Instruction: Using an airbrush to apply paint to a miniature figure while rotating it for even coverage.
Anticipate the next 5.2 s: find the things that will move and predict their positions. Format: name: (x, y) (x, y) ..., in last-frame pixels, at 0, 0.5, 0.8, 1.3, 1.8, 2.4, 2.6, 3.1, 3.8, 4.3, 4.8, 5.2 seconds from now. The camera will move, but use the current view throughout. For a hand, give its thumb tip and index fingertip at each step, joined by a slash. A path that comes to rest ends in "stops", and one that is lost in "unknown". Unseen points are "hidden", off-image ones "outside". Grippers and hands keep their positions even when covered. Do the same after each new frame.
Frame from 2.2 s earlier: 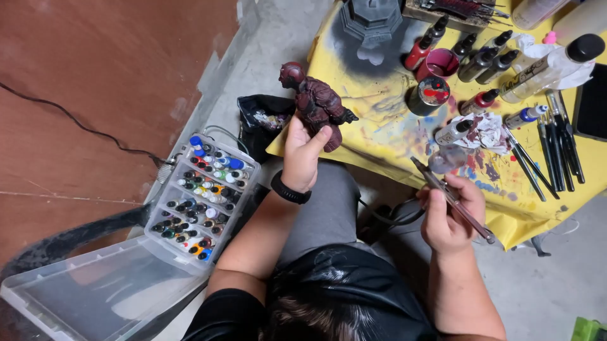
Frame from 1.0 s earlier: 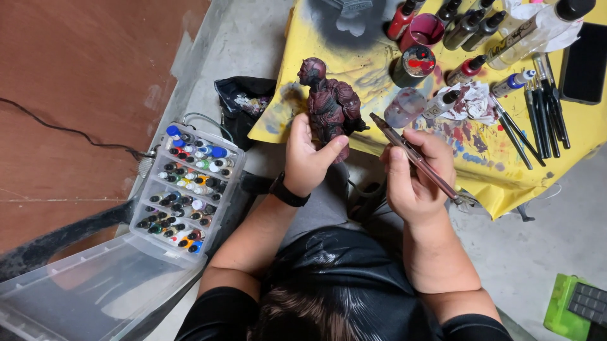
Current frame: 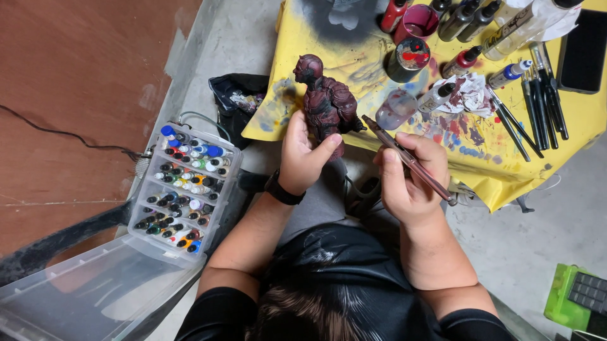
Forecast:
dark red superhero figurine: (326, 102) (326, 102) (325, 103) (284, 104) (286, 109) (285, 112) (287, 112) (291, 115) (293, 117) (299, 114) (303, 124) (294, 115)
red airbrush with clear paint cup: (403, 153) (403, 155) (402, 156) (415, 148) (408, 147) (408, 153) (407, 155) (404, 156) (403, 158) (407, 153) (412, 155) (406, 158)
left hand: (339, 133)/(322, 107) (337, 133)/(321, 108) (337, 134)/(320, 108) (298, 128)/(279, 98) (300, 134)/(279, 103) (298, 134)/(273, 101) (301, 138)/(277, 104) (303, 139)/(283, 105) (303, 141)/(288, 106) (291, 137)/(292, 111) (296, 142)/(289, 114) (270, 131)/(289, 111)
right hand: (390, 149)/(400, 136) (388, 150)/(400, 138) (388, 151)/(399, 139) (408, 142)/(413, 130) (401, 143)/(406, 134) (400, 150)/(402, 138) (398, 153)/(400, 142) (397, 153)/(402, 144) (395, 154)/(400, 145) (401, 152)/(408, 141) (409, 153)/(416, 142) (400, 154)/(406, 144)

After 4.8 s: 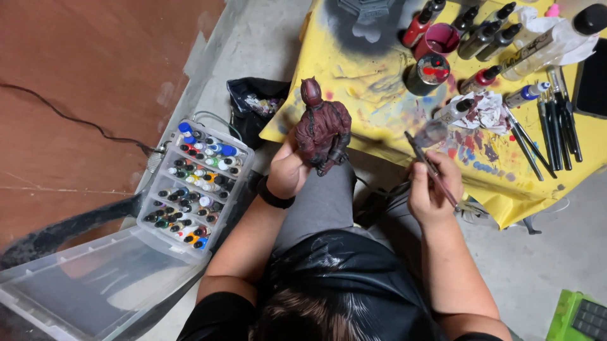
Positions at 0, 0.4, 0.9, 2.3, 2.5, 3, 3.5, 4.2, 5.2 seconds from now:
dark red superhero figurine: (322, 128) (315, 119) (305, 111) (290, 103) (291, 102) (297, 101) (299, 101) (303, 103) (319, 99)
red airbrush with clear paint cup: (428, 165) (422, 167) (428, 164) (421, 164) (422, 163) (419, 165) (416, 167) (426, 166) (388, 173)
left hand: (313, 146)/(309, 118) (290, 133)/(310, 114) (326, 139)/(282, 94) (311, 128)/(266, 91) (310, 126)/(265, 92) (308, 122)/(269, 92) (307, 120)/(271, 92) (310, 132)/(288, 93) (309, 106)/(304, 82)
right hand: (425, 163)/(433, 153) (416, 163)/(423, 154) (424, 159)/(433, 150) (415, 162)/(423, 152) (415, 161)/(423, 151) (412, 161)/(419, 152) (410, 163)/(416, 153) (418, 162)/(426, 152) (378, 173)/(391, 157)

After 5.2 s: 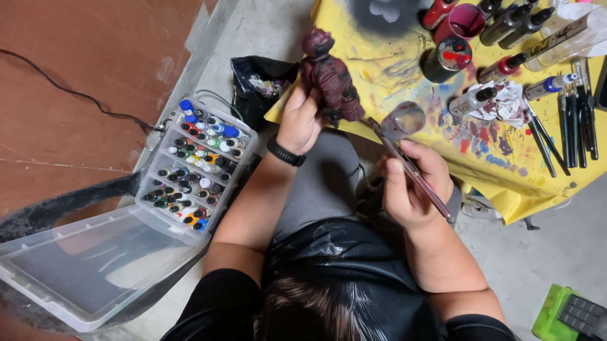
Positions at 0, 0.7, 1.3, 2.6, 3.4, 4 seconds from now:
dark red superhero figurine: (331, 81) (379, 44) stops
red airbrush with clear paint cup: (404, 162) (433, 109) stops
left hand: (320, 87)/(315, 61) (364, 43)/(368, 24) (370, 47)/(373, 21) stops
right hand: (393, 162)/(408, 145) (423, 106)/(439, 87) (415, 105)/(429, 90) stops

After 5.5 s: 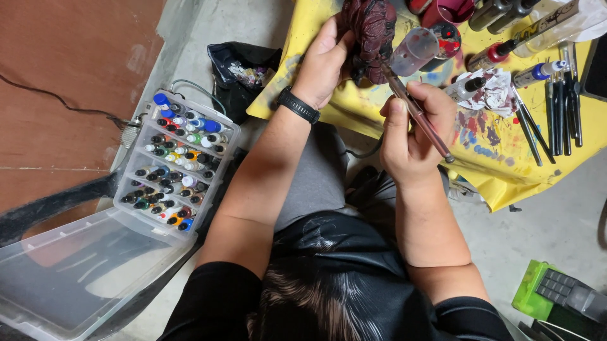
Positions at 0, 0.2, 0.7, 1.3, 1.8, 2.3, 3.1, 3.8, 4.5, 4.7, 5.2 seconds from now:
dark red superhero figurine: (370, 32) (370, 33) (371, 33) (371, 33) (370, 34) (371, 34) (358, 44) stops
red airbrush with clear paint cup: (412, 105) (410, 103) (411, 107) (409, 108) (419, 106) (419, 105) (408, 112) (397, 113) (397, 113) (394, 114) (399, 112)
left hand: (355, 33)/(360, 9) (355, 32)/(360, 9) (355, 33)/(359, 9) (355, 33)/(359, 9) (355, 32)/(358, 9) (355, 32)/(361, 11) (349, 45)/(354, 25) stops
right hand: (400, 103)/(415, 89) (400, 103)/(416, 88) (400, 103)/(415, 90) (398, 105)/(413, 91) (408, 103)/(423, 89) (409, 103)/(425, 88) (398, 110)/(412, 90) (386, 110)/(399, 96) (388, 111)/(400, 97) (384, 113)/(397, 100) (388, 111)/(404, 96)

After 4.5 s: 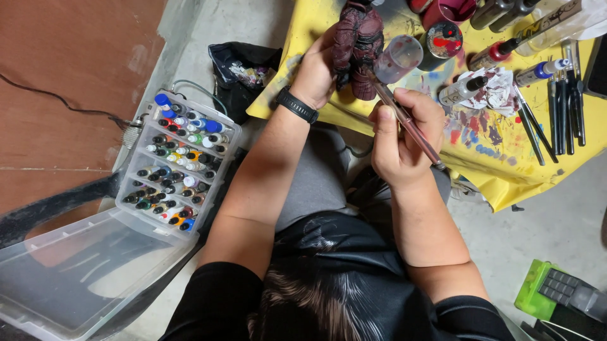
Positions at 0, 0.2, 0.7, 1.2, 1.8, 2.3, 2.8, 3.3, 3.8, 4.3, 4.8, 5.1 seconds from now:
dark red superhero figurine: (359, 44) (360, 43) (360, 42) (361, 42) (360, 43) (363, 34) (364, 31) (364, 33) stops
red airbrush with clear paint cup: (398, 112) (395, 113) (400, 111) (391, 110) (398, 112) (410, 110) (404, 111) (407, 109) (408, 108) (397, 107) (411, 113) (409, 111)
left hand: (352, 43)/(356, 22) (353, 45)/(357, 22) (352, 43)/(359, 23) (352, 43)/(357, 20) (351, 43)/(355, 20) (346, 29)/(350, 9) (346, 28)/(351, 8) (346, 29)/(351, 9) (347, 28)/(352, 10) (348, 29)/(354, 10) (346, 27)/(353, 9) (349, 33)/(353, 14)
right hand: (389, 110)/(401, 96) (384, 112)/(398, 99) (389, 110)/(404, 95) (382, 110)/(396, 97) (388, 109)/(402, 96) (396, 108)/(412, 86) (394, 110)/(409, 93) (395, 108)/(411, 93) (397, 106)/(412, 92) (388, 107)/(404, 92) (399, 108)/(413, 92) (399, 109)/(414, 90)

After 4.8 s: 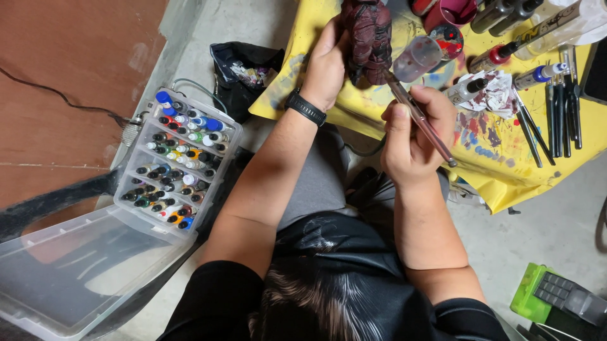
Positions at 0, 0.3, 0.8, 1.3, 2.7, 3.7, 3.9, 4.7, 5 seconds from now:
dark red superhero figurine: (368, 36) (366, 38) (366, 38) (367, 39) (365, 43) (344, 44) (345, 47) (383, 105) (412, 110)
red airbrush with clear paint cup: (414, 113) (412, 110) (403, 111) (401, 108) (399, 112) (413, 150) (416, 153) (446, 148) (446, 146)
left hand: (350, 28)/(356, 10) (353, 34)/(357, 16) (355, 33)/(358, 13) (358, 36)/(359, 14) (356, 38)/(361, 19) (344, 32)/(356, 25) (342, 33)/(355, 28) (383, 89)/(390, 80) (403, 94)/(407, 82)
right hand: (403, 107)/(417, 92) (402, 109)/(417, 90) (395, 109)/(410, 96) (393, 109)/(408, 90) (390, 111)/(403, 99) (404, 145)/(415, 130) (408, 146)/(418, 132) (404, 154)/(433, 129) (394, 156)/(442, 132)

